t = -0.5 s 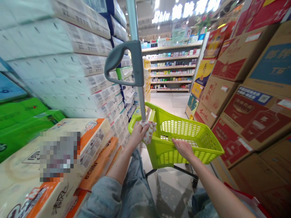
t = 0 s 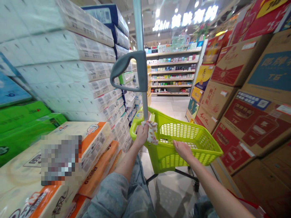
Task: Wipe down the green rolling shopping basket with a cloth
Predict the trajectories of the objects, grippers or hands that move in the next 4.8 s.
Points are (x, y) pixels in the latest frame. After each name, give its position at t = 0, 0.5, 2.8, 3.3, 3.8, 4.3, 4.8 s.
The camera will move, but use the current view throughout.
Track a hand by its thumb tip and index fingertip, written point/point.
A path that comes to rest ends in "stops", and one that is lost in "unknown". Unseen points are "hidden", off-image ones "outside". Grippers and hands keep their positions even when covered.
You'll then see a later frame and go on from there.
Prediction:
white patterned cloth: (151, 131) (158, 135) hidden hidden hidden (166, 145) (167, 134)
left hand: (147, 123)/(151, 129) (156, 126)/(159, 127) unknown
right hand: (172, 140)/(174, 148) (164, 137)/(164, 144) (169, 138)/(168, 145) stops

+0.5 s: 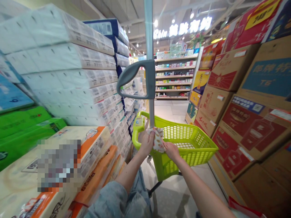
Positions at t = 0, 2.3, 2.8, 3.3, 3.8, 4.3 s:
white patterned cloth: (156, 139) hidden hidden hidden (164, 149) (164, 138)
right hand: (162, 141)/(163, 148) (167, 142)/(167, 150) stops

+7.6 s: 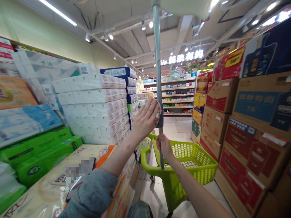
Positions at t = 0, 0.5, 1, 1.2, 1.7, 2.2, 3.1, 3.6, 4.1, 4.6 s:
green rolling shopping basket: (177, 167) (177, 167) (175, 165) (174, 164) (175, 165) (175, 162) (172, 160) (170, 162) (174, 163) (174, 162)
white patterned cloth: (157, 111) (146, 123) (149, 130) (148, 128) (148, 129) (156, 160) (167, 162) (166, 174) (161, 171) (154, 170)
left hand: (157, 118)/(161, 105) (158, 134)/(164, 127) (151, 110)/(152, 101) (148, 108)/(149, 109) (141, 115)/(146, 116) (156, 147)/(158, 150) (165, 147)/(169, 146) (165, 172)/(165, 167) (161, 166)/(159, 165) (150, 169)/(154, 163)
right hand: (162, 134)/(158, 141) (162, 134)/(159, 141) (162, 134)/(158, 141) (162, 133)/(158, 141) (164, 133)/(160, 140) (165, 134)/(162, 138) (165, 134)/(161, 130) (167, 136)/(163, 137) (169, 161)/(168, 168) (171, 162)/(173, 172)

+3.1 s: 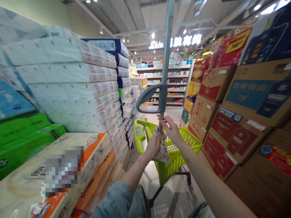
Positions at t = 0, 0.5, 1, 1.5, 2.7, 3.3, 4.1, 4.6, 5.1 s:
white patterned cloth: (161, 148) (159, 159) (154, 157) (147, 156) (159, 169) (159, 175) (149, 154) (146, 148) (144, 144)
left hand: (160, 134)/(164, 133) (158, 157)/(158, 153) (154, 152)/(153, 151) (144, 155)/(147, 150) (157, 163)/(159, 160) (159, 167)/(162, 162) (153, 158)/(153, 152) (149, 151)/(148, 147) (153, 151)/(154, 148)
right hand: (162, 121)/(157, 117) (164, 122)/(159, 123) (162, 147)/(161, 153) (163, 147)/(165, 156) (164, 146)/(165, 154) (166, 146)/(168, 155) (167, 148)/(169, 156) (171, 148)/(173, 156) (173, 149)/(175, 156)

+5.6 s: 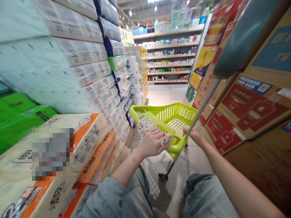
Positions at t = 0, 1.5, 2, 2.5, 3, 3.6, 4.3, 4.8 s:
white patterned cloth: (150, 130) (156, 132) (145, 126) (142, 117) (151, 125) (143, 120) (146, 120) (155, 120)
left hand: (169, 146)/(167, 140) (170, 147)/(172, 137) (163, 134)/(166, 126) (151, 118)/(152, 114) (171, 137)/(175, 130) (156, 121)/(154, 121) (173, 122)/(166, 125) (175, 125)/(174, 123)
right hand: (184, 129)/(186, 136) (183, 132)/(183, 137) (184, 132)/(184, 138) (184, 132)/(184, 137) (187, 131)/(189, 137) (189, 130)/(190, 135) (192, 124)/(194, 121) (184, 130)/(184, 134)

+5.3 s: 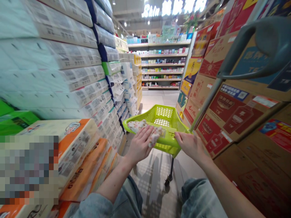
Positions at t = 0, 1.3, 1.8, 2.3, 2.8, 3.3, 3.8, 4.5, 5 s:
white patterned cloth: (148, 131) (143, 123) (156, 127) (154, 134) (134, 129) (136, 128) (142, 128) (149, 131) (154, 144)
left hand: (153, 142)/(158, 133) (167, 124)/(161, 127) (173, 136)/(175, 128) (175, 160)/(175, 141) (139, 137)/(141, 129) (143, 138)/(145, 129) (147, 131)/(146, 127) (157, 131)/(152, 138) (158, 152)/(162, 146)
right hand: (176, 133)/(178, 141) (178, 132)/(180, 140) (183, 132)/(184, 141) (181, 132)/(184, 140) (181, 132)/(184, 141) (181, 130)/(186, 138) (185, 127)/(186, 132) (169, 124)/(171, 130) (176, 126)/(177, 132)

